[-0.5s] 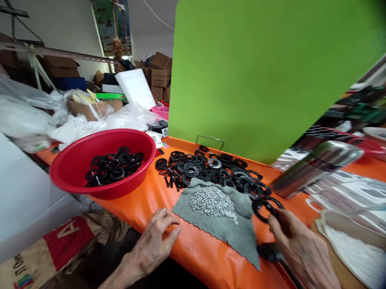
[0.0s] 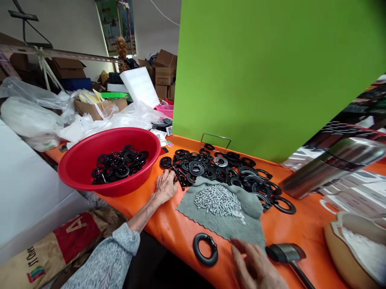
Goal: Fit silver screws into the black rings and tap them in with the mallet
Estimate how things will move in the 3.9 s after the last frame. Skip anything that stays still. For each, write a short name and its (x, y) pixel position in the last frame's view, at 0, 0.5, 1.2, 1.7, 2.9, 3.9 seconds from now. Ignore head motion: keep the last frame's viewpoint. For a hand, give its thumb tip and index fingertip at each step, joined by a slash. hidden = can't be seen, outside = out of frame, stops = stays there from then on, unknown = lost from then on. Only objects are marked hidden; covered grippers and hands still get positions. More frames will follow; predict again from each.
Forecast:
short black plastic pin: hidden (166, 180) (178, 220) (185, 233) (193, 259) (213, 242)
small silver screw: hidden hidden hidden hidden (201, 256) (221, 242)
left hand: (176, 183)/(176, 179) (164, 192)/(169, 185) (177, 224)/(180, 222) (184, 235)/(189, 233) (190, 264)/(201, 259) (213, 246)/(221, 245)
right hand: (230, 247)/(227, 242) (252, 224)/(246, 222) (245, 224)/(241, 226) (224, 242)/(224, 241) (200, 252)/(197, 259) (223, 241)/(220, 244)

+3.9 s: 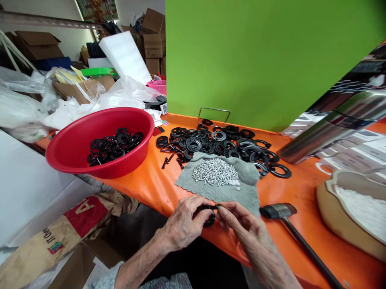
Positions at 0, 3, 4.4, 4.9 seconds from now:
black plastic ring: (206, 217) (205, 215) (191, 209) (191, 209)
left hand: (210, 211)/(218, 209) (200, 213)/(207, 218) (189, 208)/(195, 211) (189, 206)/(196, 212)
right hand: (220, 205)/(216, 209) (238, 175)/(233, 172) (199, 209)/(193, 204) (205, 208)/(199, 204)

